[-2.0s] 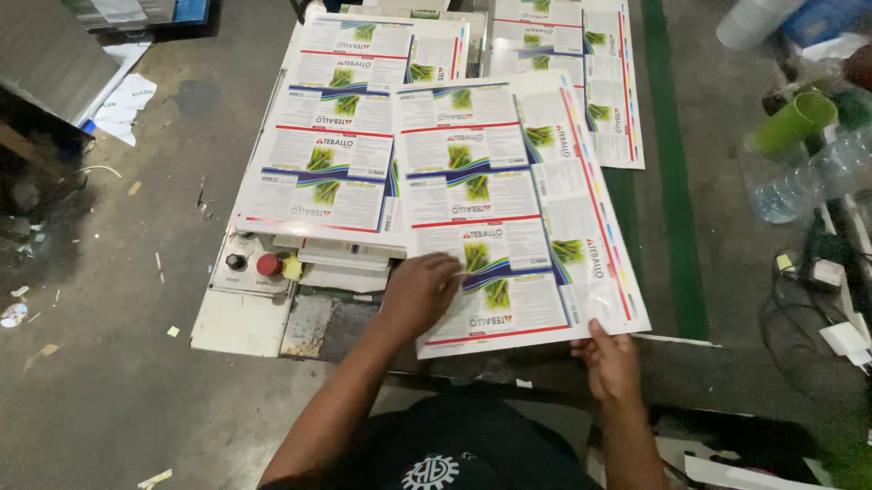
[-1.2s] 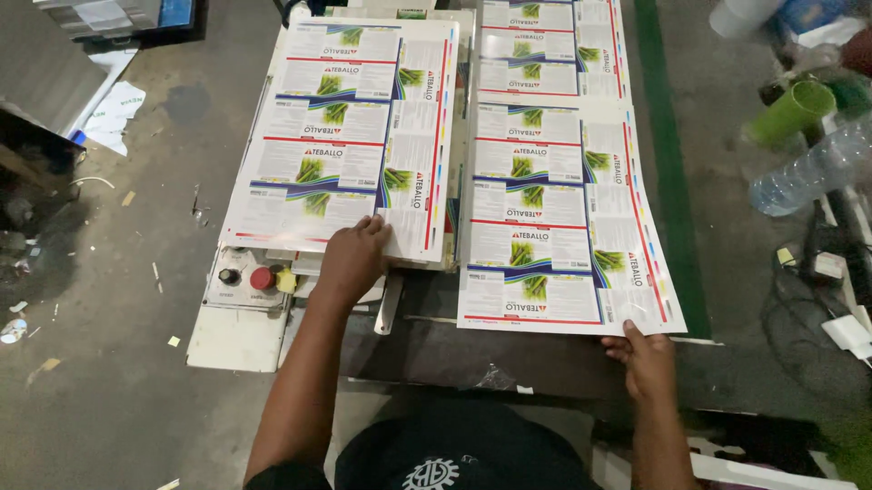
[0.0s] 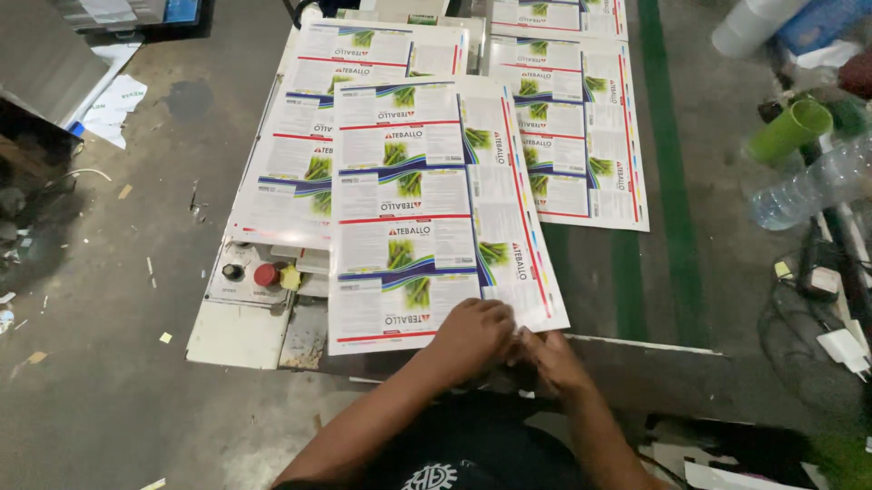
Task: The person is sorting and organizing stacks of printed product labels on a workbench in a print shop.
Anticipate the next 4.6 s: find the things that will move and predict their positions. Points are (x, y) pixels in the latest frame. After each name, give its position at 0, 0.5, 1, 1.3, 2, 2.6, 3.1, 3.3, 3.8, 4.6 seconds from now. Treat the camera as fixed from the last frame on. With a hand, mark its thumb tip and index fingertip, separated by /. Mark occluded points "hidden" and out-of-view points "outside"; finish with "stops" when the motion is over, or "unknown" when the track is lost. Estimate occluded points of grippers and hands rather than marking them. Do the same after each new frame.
printed label sheet: (436, 211) (486, 216) (563, 239) (556, 243) (565, 89) stops
printed label sheet: (341, 116) (341, 116) (341, 116) (345, 137) (361, 163) (438, 226) (495, 232) (534, 223) (575, 238) (575, 187)
printed label sheet: hidden hidden hidden hidden (350, 131) (350, 131) (350, 131) (350, 131) (350, 131) (368, 138)
left hand: (514, 347)/(502, 334) (435, 272)/(434, 253) (420, 265)/(407, 240) (401, 251)/(402, 250) (406, 268)/(403, 262) (529, 357)/(518, 346) (455, 287)/(451, 278) (431, 266)/(424, 246) (417, 265)/(410, 249) (409, 260)/(410, 253)
right hand: (525, 333)/(517, 320) (597, 319)/(595, 312) (648, 357)/(653, 346) (643, 361)/(648, 350) (625, 302)/(626, 291) (511, 373)/(514, 369) (583, 337)/(578, 330) (612, 341)/(608, 335) (633, 356)/(631, 346) (617, 289)/(612, 285)

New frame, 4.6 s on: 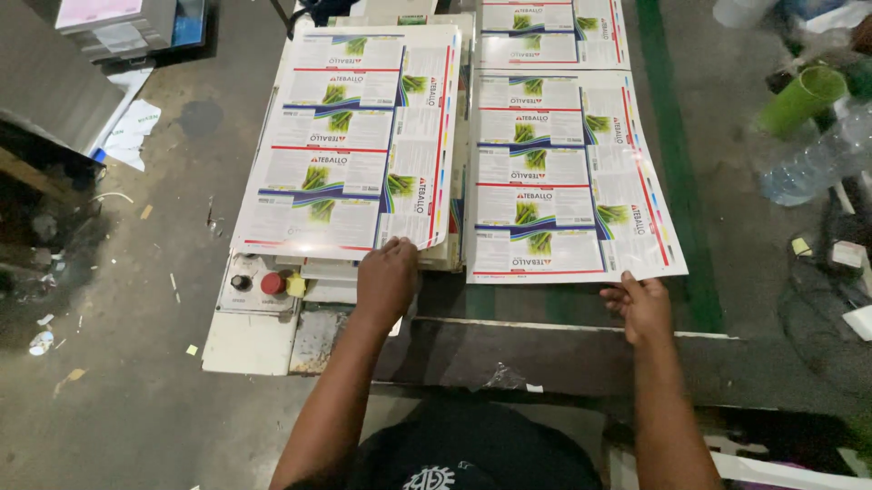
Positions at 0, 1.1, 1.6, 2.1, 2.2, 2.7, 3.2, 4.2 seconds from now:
printed label sheet: (568, 173) outside stops
printed label sheet: (354, 139) (381, 184) (459, 220) (584, 207) (590, 220) (557, 187) outside outside
printed label sheet: hidden (267, 132) (267, 132) (267, 132) (267, 132) (320, 163) (352, 176) hidden
left hand: (410, 257)/(410, 250) (473, 297)/(467, 297) (479, 303)/(473, 299) (415, 245)/(400, 212) (408, 251)/(399, 224) (399, 254)/(394, 258) (425, 265)/(420, 264) (411, 266)/(397, 227)
right hand: (625, 274)/(620, 270) (510, 315)/(511, 294) (547, 313)/(543, 301) (659, 317)/(660, 305) (661, 330)/(662, 320) (610, 284)/(605, 279) (591, 281)/(588, 268) unknown

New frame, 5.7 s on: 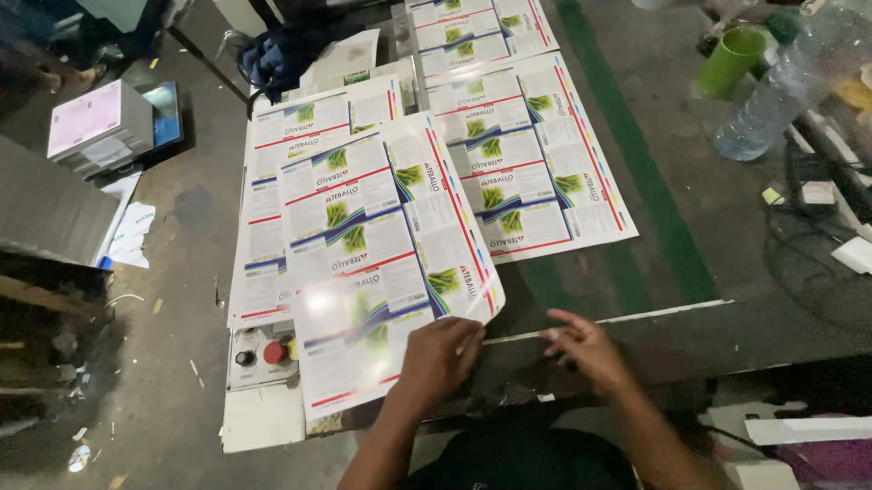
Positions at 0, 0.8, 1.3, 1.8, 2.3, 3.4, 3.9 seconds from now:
printed label sheet: (384, 252) (496, 253) (582, 251) (556, 232) (501, 117) stops
printed label sheet: (293, 157) (293, 157) (293, 157) (326, 202) (333, 236) (531, 249) (572, 262)
printed label sheet: hidden hidden hidden hidden (290, 125) (290, 125) (327, 199)
left hand: (477, 334)/(474, 328) (403, 291)/(397, 277) (395, 300)/(380, 281) (379, 281)/(375, 279) (417, 316)/(412, 316) (409, 296)/(389, 268) (394, 297)/(392, 295)
right hand: (555, 335)/(552, 314) (618, 324)/(614, 317) (695, 343)/(694, 330) (646, 333)/(645, 325) (620, 306)/(618, 292) (666, 325)/(661, 305) (704, 357)/(702, 341)

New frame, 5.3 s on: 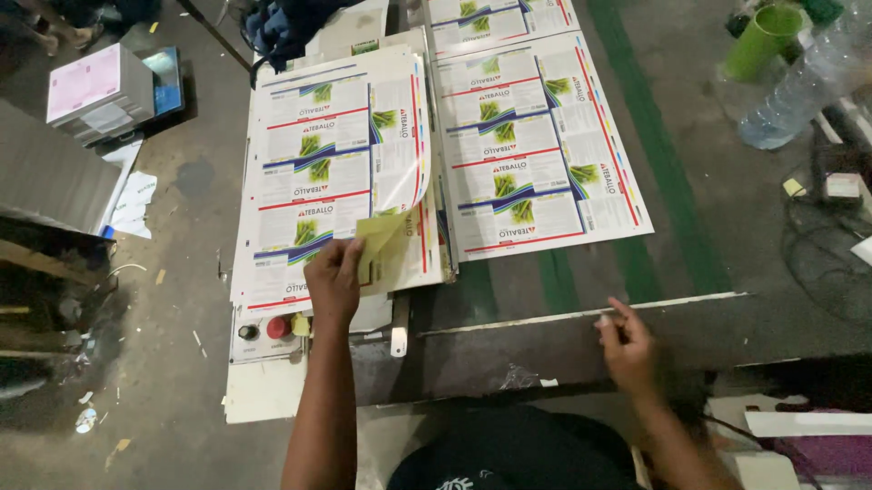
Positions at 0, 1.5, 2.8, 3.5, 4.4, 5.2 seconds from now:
printed label sheet: (334, 188) (407, 335) (524, 153) (448, 92) stops
printed label sheet: hidden (324, 170) (328, 226) (405, 243) (566, 240) (502, 71)
printed label sheet: hidden (272, 123) (272, 123) (272, 123) (272, 123) (336, 207)
left hand: (367, 245)/(362, 255) (520, 368)/(517, 353) (376, 312)/(375, 285) (511, 342)/(506, 310) (399, 300)/(386, 278) (401, 291)/(397, 285)
right hand: (604, 320)/(610, 300) (533, 360)/(530, 356) (592, 222)/(586, 220) (538, 305)/(531, 298) (681, 334)/(683, 322) (618, 295)/(621, 281)

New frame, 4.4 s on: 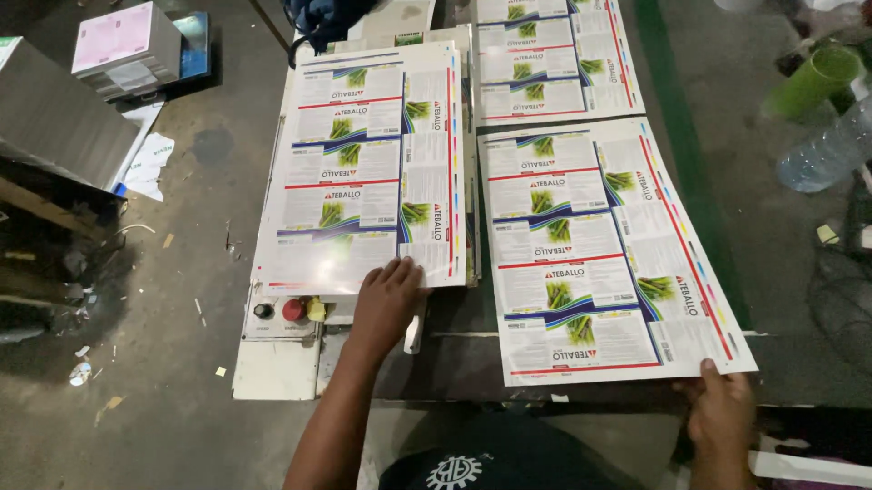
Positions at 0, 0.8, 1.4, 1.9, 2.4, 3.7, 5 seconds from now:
printed label sheet: (606, 248) (563, 69) (563, 69) (563, 69) (563, 69) (563, 69) hidden
printed label sheet: (365, 170) (397, 186) (482, 238) (590, 242) (616, 262) (567, 65) (567, 65)
printed label sheet: hidden (357, 162) (357, 162) (357, 162) (371, 162) (462, 236) (623, 261)
printed label sheet: hidden hidden hidden hidden hidden (334, 154) (366, 165)
left hand: (423, 290)/(412, 266) (431, 281)/(428, 274) (518, 328)/(514, 307) (437, 289)/(418, 245) (414, 270)/(413, 263) (536, 341)/(536, 331) (421, 269)/(421, 264)
right hand: (703, 356)/(705, 344) (642, 309)/(645, 296) (571, 330)/(569, 312) (689, 352)/(693, 336) (714, 380)/(716, 365) (554, 351)/(544, 337) (723, 384)/(719, 374)

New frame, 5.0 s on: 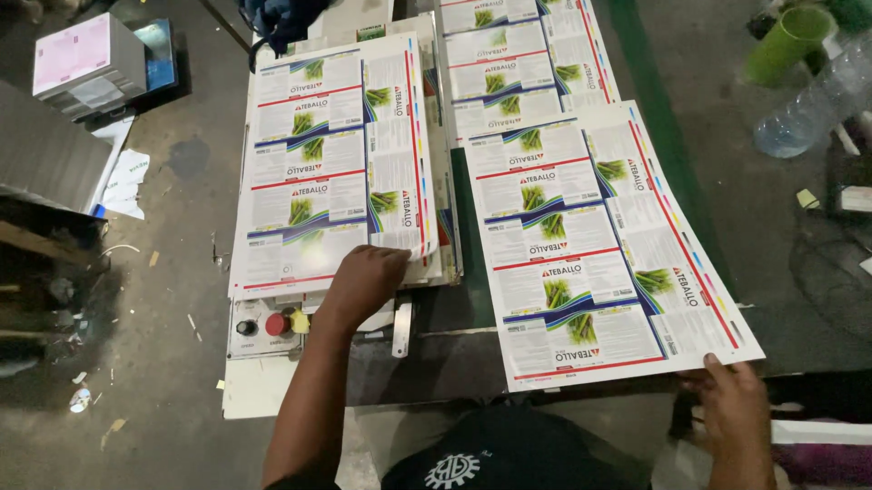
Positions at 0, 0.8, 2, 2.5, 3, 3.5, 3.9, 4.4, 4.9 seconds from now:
printed label sheet: (599, 245) (560, 193) (522, 75) (522, 75) (522, 75) (522, 75) (522, 75) (522, 75) hidden
printed label sheet: (334, 166) (355, 194) (523, 243) (581, 244) (566, 240) (556, 201) (521, 104) stops
printed label sheet: hidden (331, 164) (331, 164) (331, 164) (331, 161) (332, 162) (361, 191) (449, 225) (561, 234)
left hand: (402, 268)/(401, 263) (422, 278)/(417, 274) (418, 280)/(405, 246) (409, 279)/(402, 265) (376, 241)/(377, 240) (363, 232)/(360, 229) (436, 277)/(431, 276) (513, 314)/(504, 300) (417, 290)/(395, 246)
right hand: (709, 357)/(706, 348) (649, 300)/(645, 292) (675, 320)/(670, 315) (724, 353)/(716, 347) (698, 351)/(693, 347) (671, 288)/(666, 284) (609, 323)/(606, 306) (547, 326)/(545, 307) (661, 325)/(660, 314)

